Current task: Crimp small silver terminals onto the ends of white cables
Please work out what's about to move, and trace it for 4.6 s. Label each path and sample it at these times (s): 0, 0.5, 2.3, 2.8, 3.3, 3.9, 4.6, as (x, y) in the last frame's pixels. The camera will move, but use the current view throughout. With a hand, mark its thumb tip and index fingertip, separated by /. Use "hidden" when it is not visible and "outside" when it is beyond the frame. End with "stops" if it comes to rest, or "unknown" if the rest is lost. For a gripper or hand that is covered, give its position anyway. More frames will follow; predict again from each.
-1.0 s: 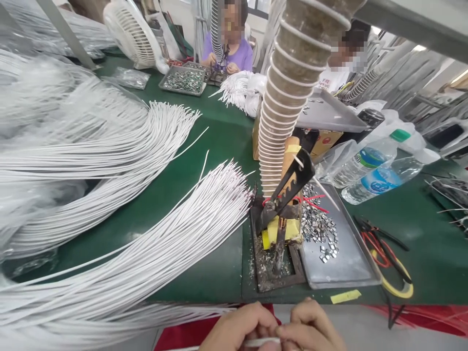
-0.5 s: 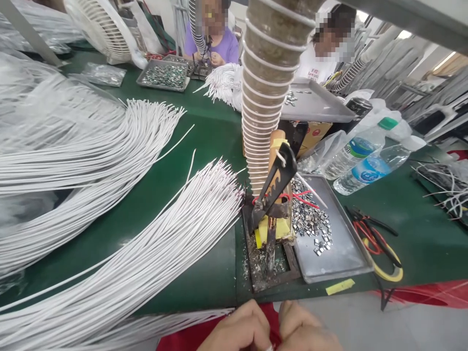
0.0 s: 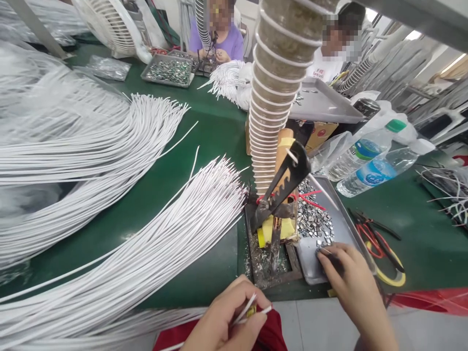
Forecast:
white cable pair: (244, 313) (241, 310) (243, 294) (262, 322) (277, 322) (251, 307) (245, 308)
small silver terminal: (320, 251) (276, 297) (273, 289) hidden hidden hidden hidden
left hand: (262, 308)/(268, 321) (263, 299)/(258, 314) (263, 292)/(257, 301) (266, 325)/(267, 327) (277, 325)/(277, 345) (262, 300)/(264, 307) (262, 295)/(261, 310)
right hand: (322, 254)/(323, 251) (288, 298)/(284, 299) (287, 293)/(287, 299) unknown

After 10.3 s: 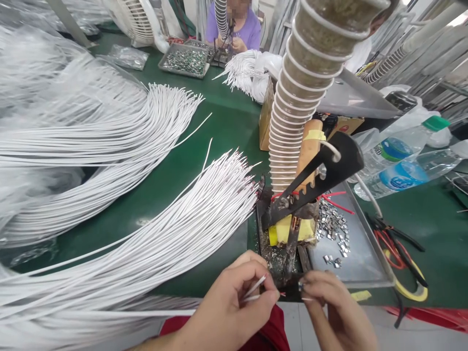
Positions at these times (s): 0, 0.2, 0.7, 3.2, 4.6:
white cable pair: (252, 292) (255, 295) (253, 287) (270, 331) (254, 289)
small silver terminal: (301, 287) (291, 295) (288, 288) hidden hidden
left hand: (276, 292)/(272, 305) (280, 296)/(276, 304) (281, 286)/(271, 293) (279, 333)/outside (282, 288)/(273, 291)
right hand: (311, 293)/(307, 293) (298, 301)/(295, 298) (302, 297)/(299, 301) unknown

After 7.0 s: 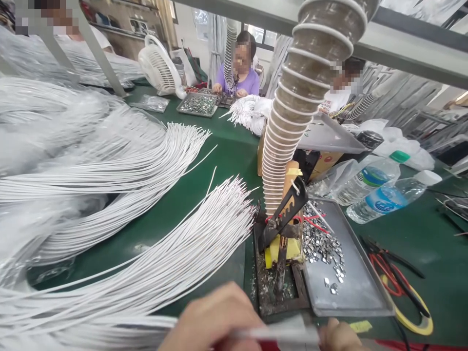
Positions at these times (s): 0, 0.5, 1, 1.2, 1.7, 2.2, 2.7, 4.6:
white cable pair: (267, 333) (263, 342) (260, 349) (253, 336) (251, 313) (250, 302) (248, 294) outside
small silver terminal: hidden (328, 281) (328, 281) (330, 277) (289, 325) (289, 315) (288, 310) outside

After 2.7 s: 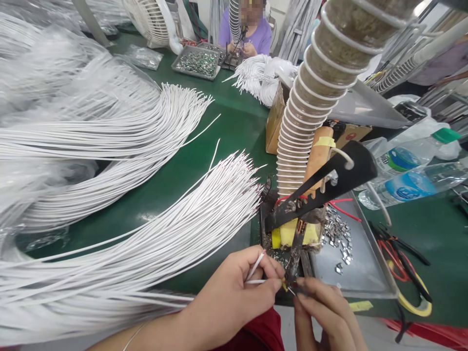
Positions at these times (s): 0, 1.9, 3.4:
white cable pair: (254, 275) (264, 330) (256, 290)
small silver terminal: (290, 286) (284, 337) hidden
left hand: (286, 284)/(272, 287) (284, 337)/outside (288, 286)/(274, 294)
right hand: (299, 292)/(297, 299) (306, 323)/(299, 320) (300, 297)/(299, 302)

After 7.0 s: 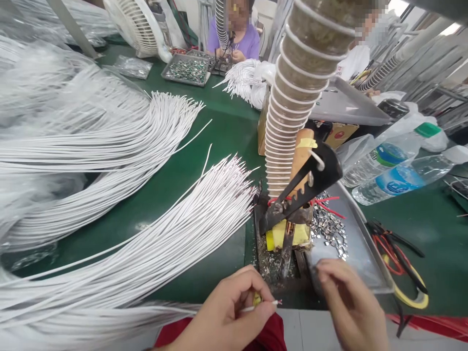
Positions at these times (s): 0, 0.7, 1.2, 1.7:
white cable pair: (252, 308) (250, 306) (250, 304) (250, 294)
small silver terminal: (317, 268) (283, 305) (284, 302) (285, 292)
left hand: (271, 304)/(267, 314) (280, 307)/(267, 307) (282, 308)/(269, 307) (280, 289)/(267, 294)
right hand: (318, 273)/(314, 270) (294, 307)/(290, 310) (291, 297)/(288, 305) (294, 301)/(293, 307)

